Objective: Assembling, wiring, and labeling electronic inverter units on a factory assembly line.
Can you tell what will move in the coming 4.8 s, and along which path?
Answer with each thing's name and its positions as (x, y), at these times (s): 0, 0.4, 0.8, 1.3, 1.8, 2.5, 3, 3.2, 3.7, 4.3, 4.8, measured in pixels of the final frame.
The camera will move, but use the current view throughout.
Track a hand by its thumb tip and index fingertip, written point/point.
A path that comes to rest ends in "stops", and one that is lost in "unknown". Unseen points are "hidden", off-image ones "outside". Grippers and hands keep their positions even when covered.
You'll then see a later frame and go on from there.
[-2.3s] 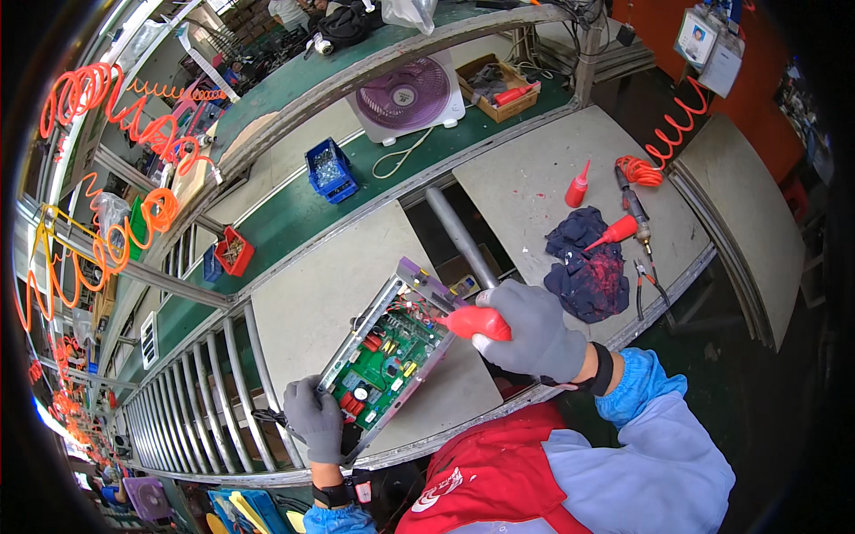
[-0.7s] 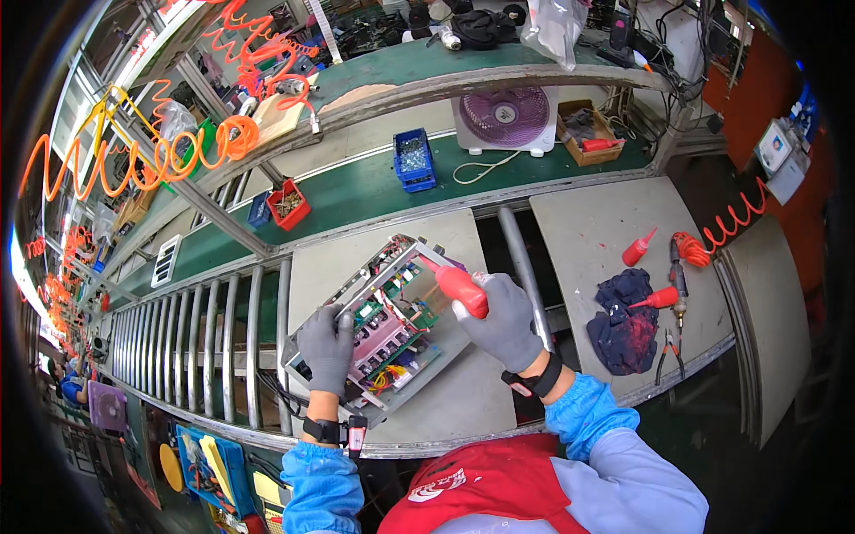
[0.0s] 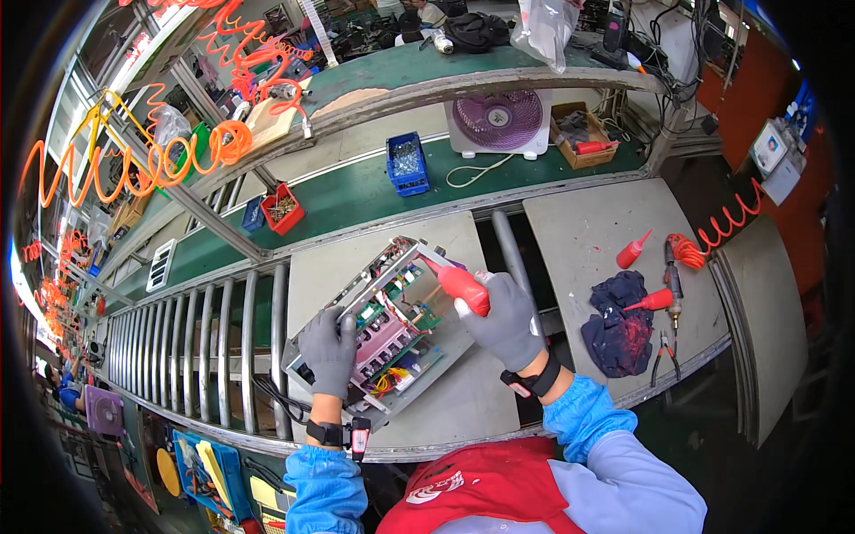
open metal inverter chassis with green circuit board: (379, 331) (383, 329) (389, 328) (390, 327) (392, 330) (397, 329) stops
large red glue squeeze bottle: (461, 287) (464, 305) (469, 302) (470, 306) (467, 308) (524, 326) (520, 330) (508, 330) (483, 320) (488, 338) (468, 320)
right hand: (463, 302)/(478, 277) (466, 321)/(484, 294) (471, 317)/(488, 292) (472, 319)/(490, 294) (467, 322)/(485, 294) (524, 336)/(540, 310) (520, 339)/(529, 318) (511, 341)/(520, 320) (486, 331)/(489, 312) (489, 346)/(499, 322) (469, 331)/(479, 307)

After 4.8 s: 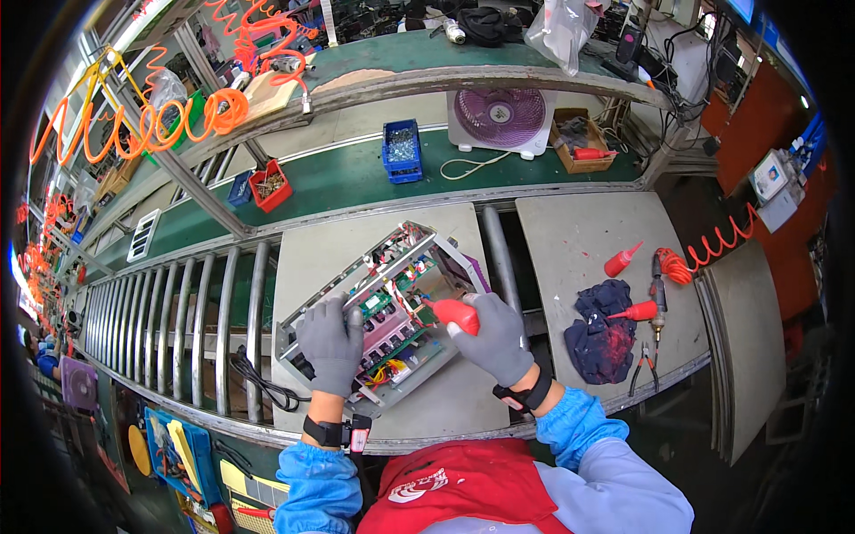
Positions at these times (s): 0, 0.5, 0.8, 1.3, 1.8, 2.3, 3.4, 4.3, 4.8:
large red glue squeeze bottle: (454, 314) (452, 313) (453, 309) (485, 346) (458, 365) (454, 357) (438, 381) (433, 379) (435, 340)
right hand: (455, 325)/(467, 302) (451, 322)/(463, 301) (450, 319)/(463, 298) (489, 352)/(500, 325) (459, 375)/(469, 350) (454, 367)/(463, 344) (441, 390)/(446, 367) (439, 389)/(439, 366) (435, 346)/(444, 324)

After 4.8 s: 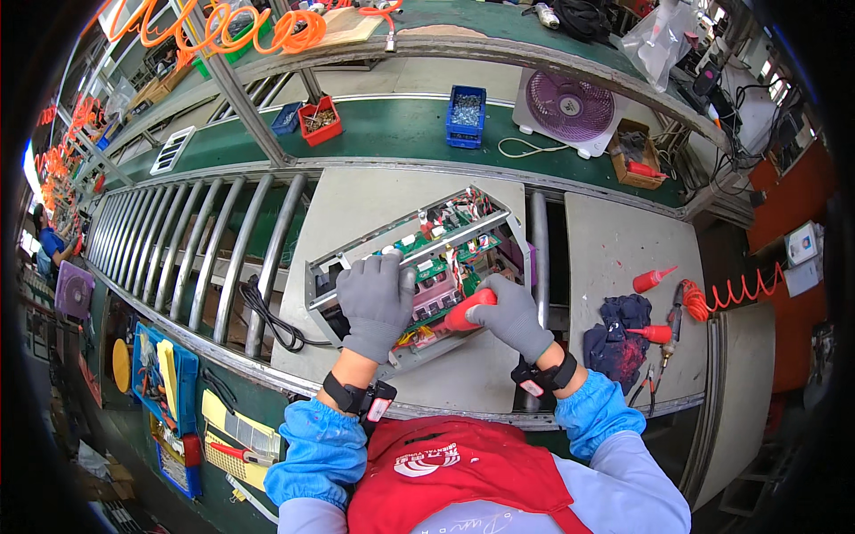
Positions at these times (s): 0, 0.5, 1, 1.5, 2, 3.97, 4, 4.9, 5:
large red glue squeeze bottle: (469, 310) (454, 319) (452, 315) (458, 341) (437, 333) (430, 333) (427, 337) (494, 322) (526, 306)
left hand: (408, 271)/(396, 256) (406, 271)/(393, 256) (405, 271)/(395, 253) (408, 273)/(398, 256) (416, 277)/(404, 260) (408, 278)/(405, 260) (408, 278)/(405, 260) (405, 289)/(404, 271) (406, 300)/(405, 282)
right hand: (469, 316)/(480, 296) (457, 323)/(464, 300) (456, 317)/(461, 297) (458, 351)/(463, 325) (442, 338)/(442, 312) (434, 337)/(437, 319) (432, 339)/(433, 322) (511, 322)/(507, 301) (543, 307)/(527, 290)

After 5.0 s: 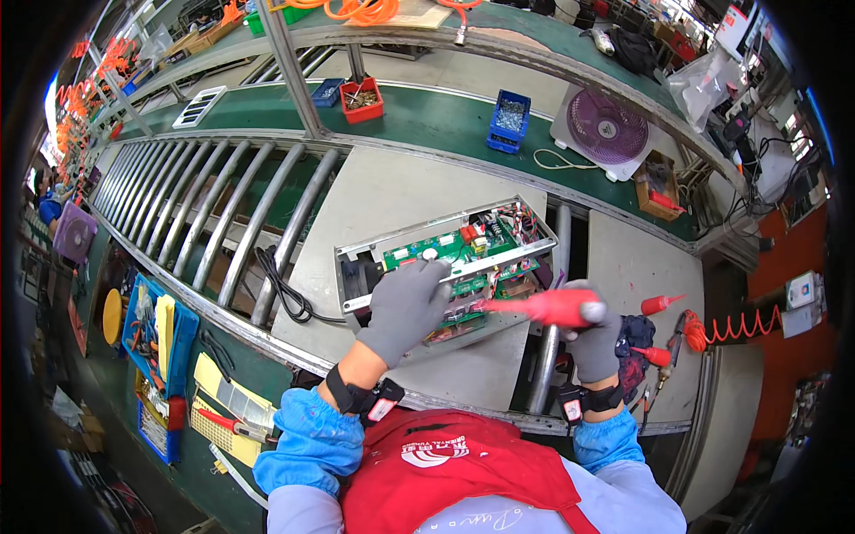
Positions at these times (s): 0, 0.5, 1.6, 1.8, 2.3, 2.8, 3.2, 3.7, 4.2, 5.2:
open metal inverter chassis with green circuit board: (448, 271) (449, 309) (467, 289) (469, 288) (470, 289) (469, 288) (468, 288) (464, 288) (460, 276) (453, 270)
large red glue squeeze bottle: (558, 307) (570, 258) (506, 258) (495, 258) (490, 252) (479, 246) (476, 243) (465, 243) (553, 347) (506, 379)
left hand: (445, 286)/(446, 268) (353, 283)/(345, 259) (434, 237)/(420, 223) (435, 236)/(426, 224) (437, 233)/(430, 225) (437, 235)/(429, 226) (436, 261)/(426, 233) (433, 264)/(425, 235) (427, 255)/(420, 229) (425, 243)/(427, 229)
right hand: (576, 310)/(559, 293) (581, 271)/(582, 263) (503, 271)/(527, 240) (492, 269)/(513, 239) (486, 263)/(505, 234) (479, 256)/(491, 233) (474, 251)/(492, 224) (468, 252)/(479, 225) (557, 366)/(583, 337) (503, 390)/(533, 380)

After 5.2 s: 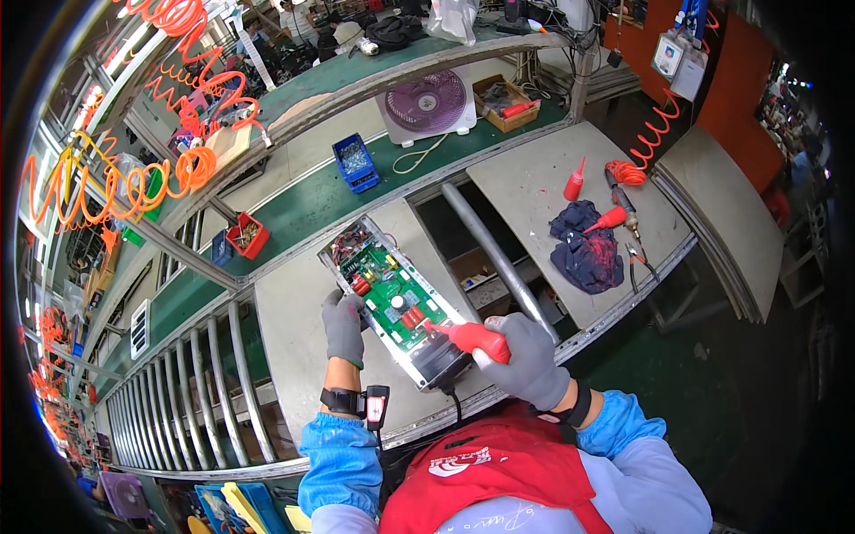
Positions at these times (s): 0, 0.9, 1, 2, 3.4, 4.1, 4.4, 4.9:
open metal inverter chassis with green circuit board: (397, 302) (407, 299) (407, 299) (387, 347) stops
large red glue squeeze bottle: (477, 340) (434, 379) (434, 379) (618, 283) stops
left hand: (356, 300)/(353, 289) (367, 295)/(357, 283) (367, 294)/(358, 283) (330, 341)/(329, 337) outside outside outside outside
right hand: (481, 350)/(493, 324) (442, 396)/(443, 380) (442, 396)/(443, 381) (597, 279)/(591, 279) (496, 398)/(500, 400) (403, 521)/(408, 517) outside outside

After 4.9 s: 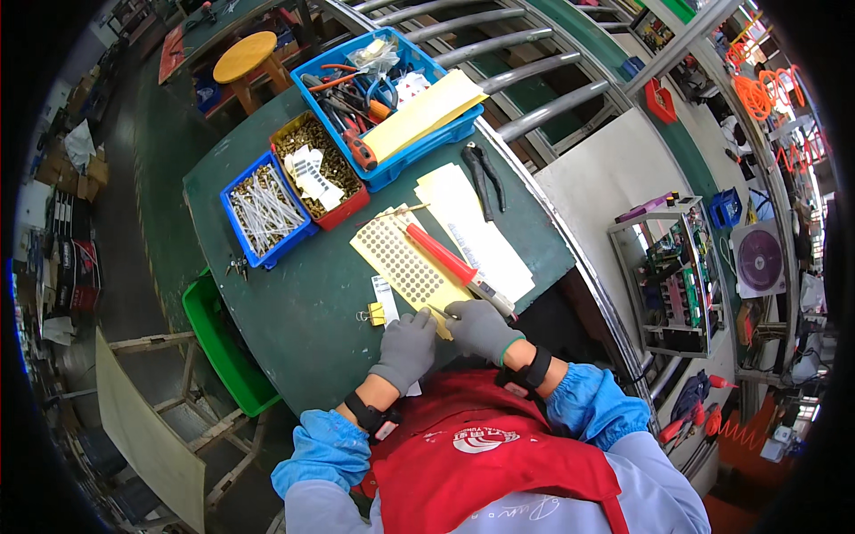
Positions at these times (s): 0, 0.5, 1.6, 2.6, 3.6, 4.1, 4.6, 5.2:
metal tweezers: (442, 315) (440, 310) (433, 313) (640, 356) (639, 351) (584, 329) (408, 307) (395, 312)
left hand: (428, 340)/(430, 323) (431, 340)/(433, 322) (425, 344)/(425, 322) (606, 351)/(604, 338) (628, 354)/(635, 330) (525, 312)/(525, 295) (383, 330)/(371, 316) (396, 336)/(385, 317)
right hand: (450, 320)/(445, 314) (449, 313)/(446, 312) (443, 316)/(439, 313) (637, 370)/(641, 362) (637, 364)/(641, 357) (592, 341)/(581, 332) (425, 318)/(419, 318) (401, 315)/(402, 311)

